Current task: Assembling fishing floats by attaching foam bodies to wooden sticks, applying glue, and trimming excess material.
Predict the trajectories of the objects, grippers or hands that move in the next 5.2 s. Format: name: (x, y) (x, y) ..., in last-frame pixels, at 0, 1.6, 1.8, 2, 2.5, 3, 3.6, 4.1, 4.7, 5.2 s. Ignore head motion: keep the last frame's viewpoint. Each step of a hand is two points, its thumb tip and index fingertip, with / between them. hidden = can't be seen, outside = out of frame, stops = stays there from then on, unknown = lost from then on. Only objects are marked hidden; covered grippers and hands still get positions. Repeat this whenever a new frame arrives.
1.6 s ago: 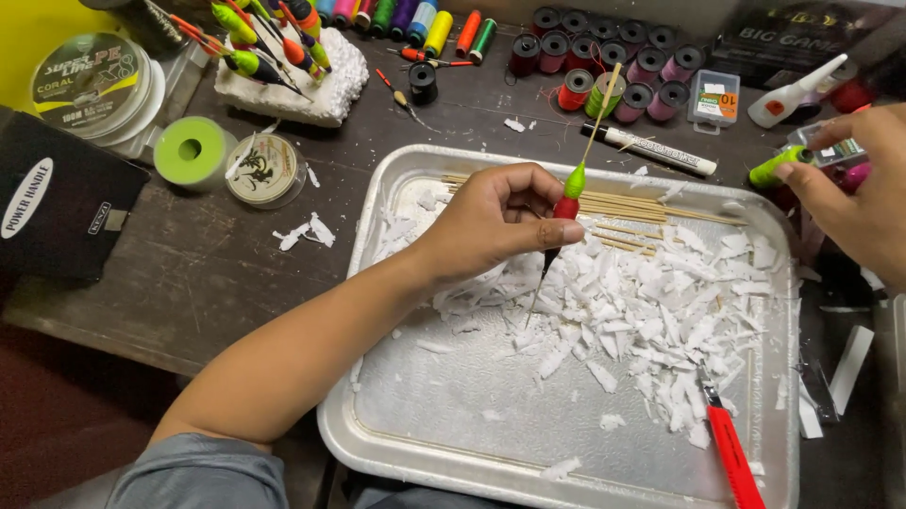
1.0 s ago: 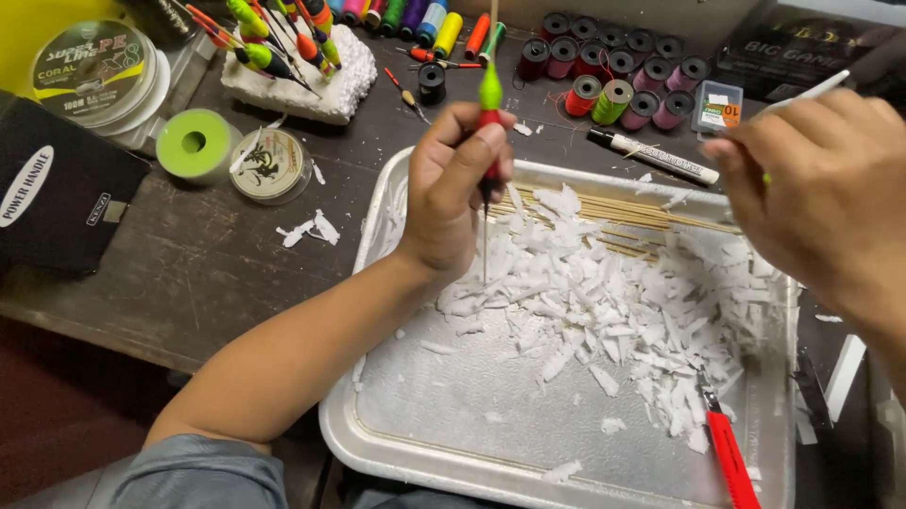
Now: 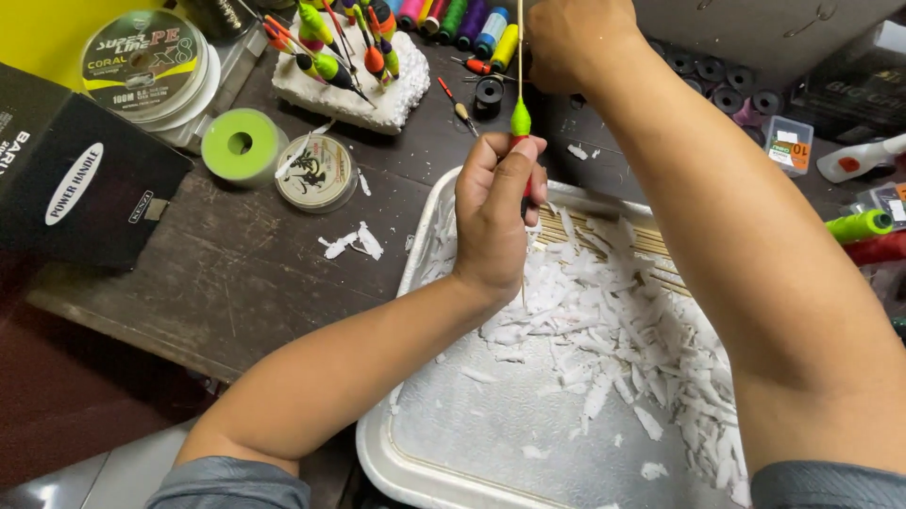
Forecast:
green, red and black fishing float on a stick: (521, 148) (534, 156) (550, 170) (590, 197) (639, 231) (648, 247) (679, 306) (806, 281) (831, 278) (730, 296)
slim orange thread spool: hidden (648, 67) (690, 169) (730, 378) (636, 490) (617, 461) (617, 461) (617, 461) (624, 476) (687, 388)
left hand: (526, 147)/(537, 154) (524, 145)/(560, 134) (545, 157)/(581, 152) (600, 186)/(611, 175) (649, 244)/(643, 226) (652, 257)/(654, 243) (681, 326)/(700, 305) (625, 296)/(650, 316) (613, 441)/(602, 440) (678, 396)/(684, 382)
right hand: (541, 62)/(555, 56) (656, 36)/(660, 56) (700, 133)/(695, 150) (740, 353)/(722, 349) (631, 468)/(637, 467) (667, 419)/(666, 418) (673, 397)/(657, 394) (762, 380)/(754, 379) (793, 375)/(792, 378) (709, 390)/(703, 375)

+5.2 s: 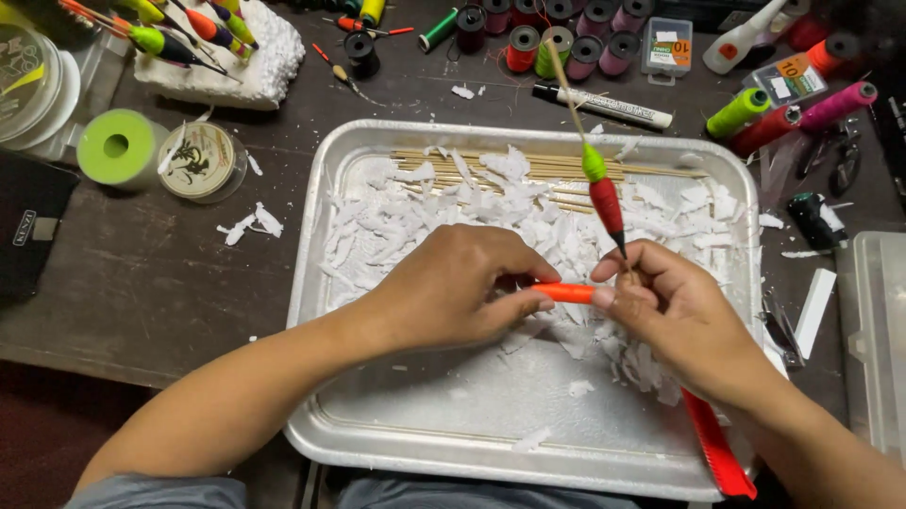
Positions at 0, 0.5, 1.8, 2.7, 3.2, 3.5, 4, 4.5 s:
green, red and black fishing float on a stick: (603, 198) (597, 221) (618, 241) (627, 254) (640, 252) (654, 245) (596, 252) (590, 239)
slim orange thread spool: (566, 293) (562, 290) (559, 298) (562, 303) (562, 299) (565, 294) (565, 323) (570, 314)
left hand: (549, 300)/(558, 287) (548, 295)/(551, 282) (533, 299)/(566, 283) (545, 290)/(546, 302) (537, 270)/(543, 260) (537, 304)/(543, 283) (548, 322)/(556, 303) (539, 310)/(550, 293)
right hand: (597, 293)/(595, 281) (575, 301)/(581, 299) (571, 320)/(577, 295) (574, 325)/(574, 297) (575, 323)/(579, 292) (580, 318)/(590, 289) (571, 314)/(573, 315) (592, 292)/(590, 296)

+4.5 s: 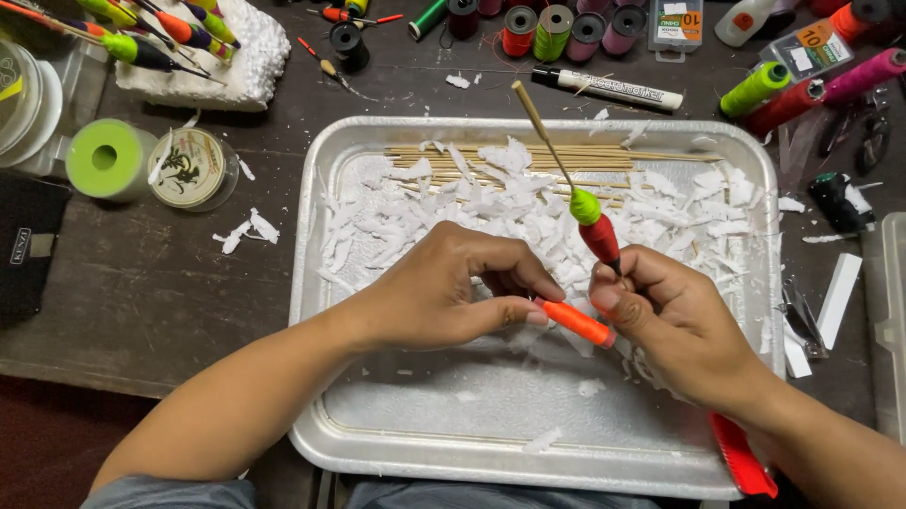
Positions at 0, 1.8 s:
slim orange thread spool: (578, 322) (500, 402)
left hand: (545, 318)/(556, 298) (465, 387)/(472, 388)

